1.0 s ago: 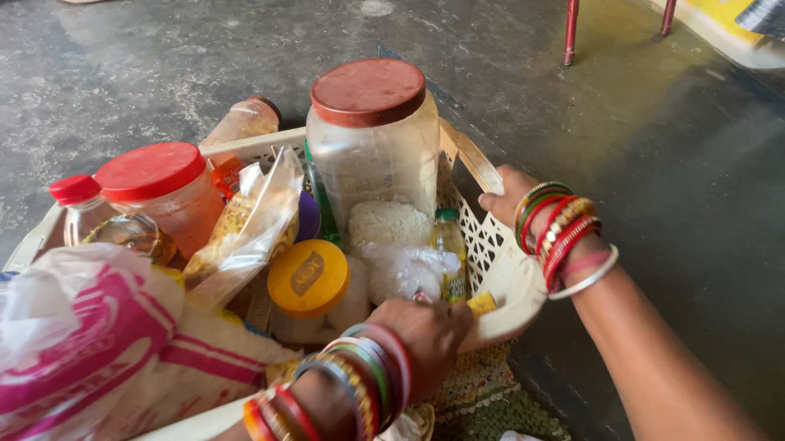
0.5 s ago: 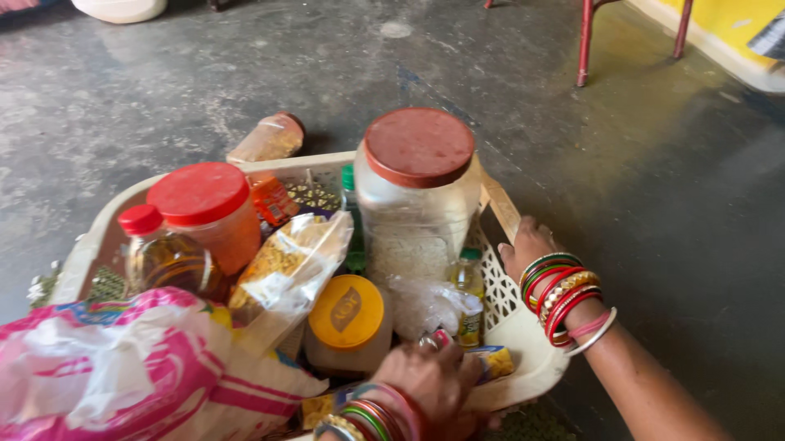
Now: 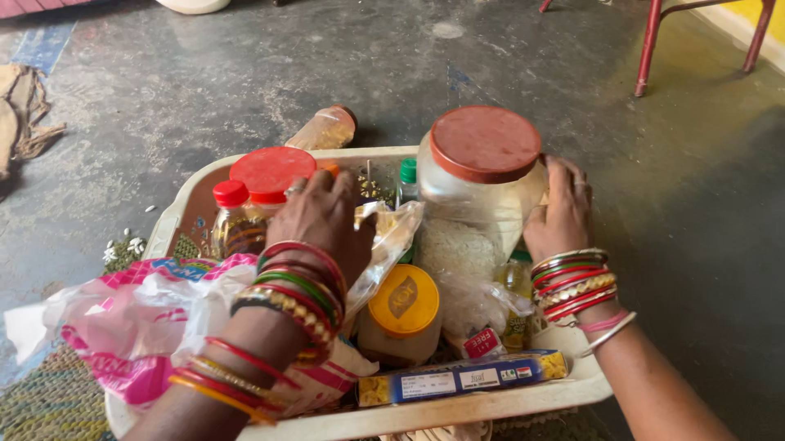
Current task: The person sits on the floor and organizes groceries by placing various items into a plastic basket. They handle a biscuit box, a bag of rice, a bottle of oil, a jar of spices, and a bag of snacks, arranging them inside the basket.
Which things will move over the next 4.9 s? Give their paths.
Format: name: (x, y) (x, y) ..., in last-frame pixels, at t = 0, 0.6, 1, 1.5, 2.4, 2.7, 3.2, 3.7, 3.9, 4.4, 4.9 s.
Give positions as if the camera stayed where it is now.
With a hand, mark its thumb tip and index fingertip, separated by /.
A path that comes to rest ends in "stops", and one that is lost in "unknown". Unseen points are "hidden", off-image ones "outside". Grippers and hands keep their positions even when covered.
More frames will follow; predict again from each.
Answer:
cream plastic basket: (362, 300) (343, 298) stops
blue biscuit box: (464, 377) (464, 377) (430, 375) (448, 368) stops
oil bottle with red cap: (243, 229) (243, 229) (243, 229) (243, 229) (243, 229) (228, 227) (188, 238) (164, 244) (165, 243) (170, 239) (168, 236)
spice jar with bright red lid: (276, 190) (276, 190) (276, 190) (276, 190) (276, 190) (260, 202) (256, 207) (255, 208) (260, 207) (265, 200) (265, 200)
clear bag of yellow snacks: (380, 245) (344, 248) (331, 255) stops
left hand: (373, 224)/(352, 192) (407, 319)/(374, 270) (399, 379)/(372, 371) (346, 354)/(337, 336) (198, 227)/(153, 186) (247, 248)/(218, 206) (194, 213)/(179, 201) (164, 216)/(131, 218) (164, 200)/(142, 211) (170, 174)/(175, 187) (176, 155)/(178, 155)
right hand: (546, 208)/(550, 162) (458, 317)/(474, 305) (390, 361)/(369, 287) (373, 341)/(366, 298) (236, 271)/(237, 246) (252, 236)/(246, 185) (261, 223)/(244, 189) (256, 223)/(251, 197) (261, 225)/(256, 194) (368, 166)/(380, 148) (410, 151)/(419, 154)

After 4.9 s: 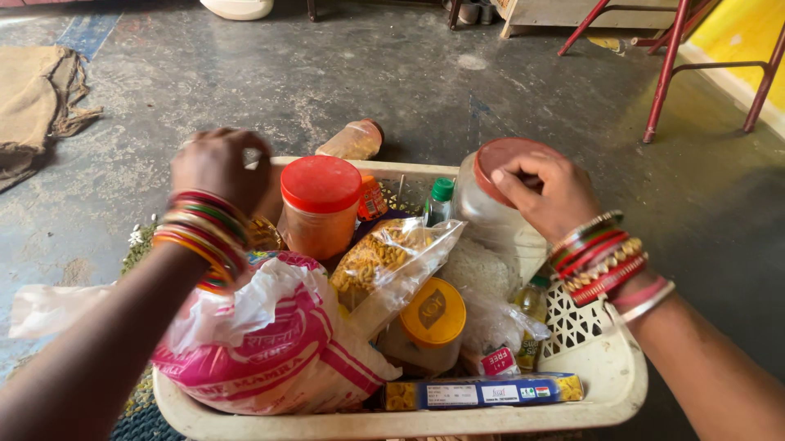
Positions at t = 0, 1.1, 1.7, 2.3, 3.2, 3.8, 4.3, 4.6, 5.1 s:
blue biscuit box: (483, 392) (483, 392) (483, 392) (483, 392) (483, 392) (483, 392) (465, 382) (431, 380) (410, 393)
small yellow bottle with green cap: (529, 318) (529, 318) (529, 318) (554, 342) hidden hidden (586, 348) (582, 364) (582, 364)
left hand: (262, 155)/(262, 156) (514, 265)/(515, 189) (528, 258)/(526, 185) (547, 265)/(559, 193) (550, 366)/(546, 299) (537, 358)/(528, 316) outside/(476, 391) outside/(443, 405) outside/(435, 410)
right hand: (496, 177)/(499, 180) (557, 219)/(578, 196) (570, 232)/(597, 193) (542, 309)/(557, 275) (561, 367)/(556, 350) (556, 353)/(565, 338) (508, 395)/(514, 394) (474, 418)/(469, 409) (449, 436)/(444, 416)

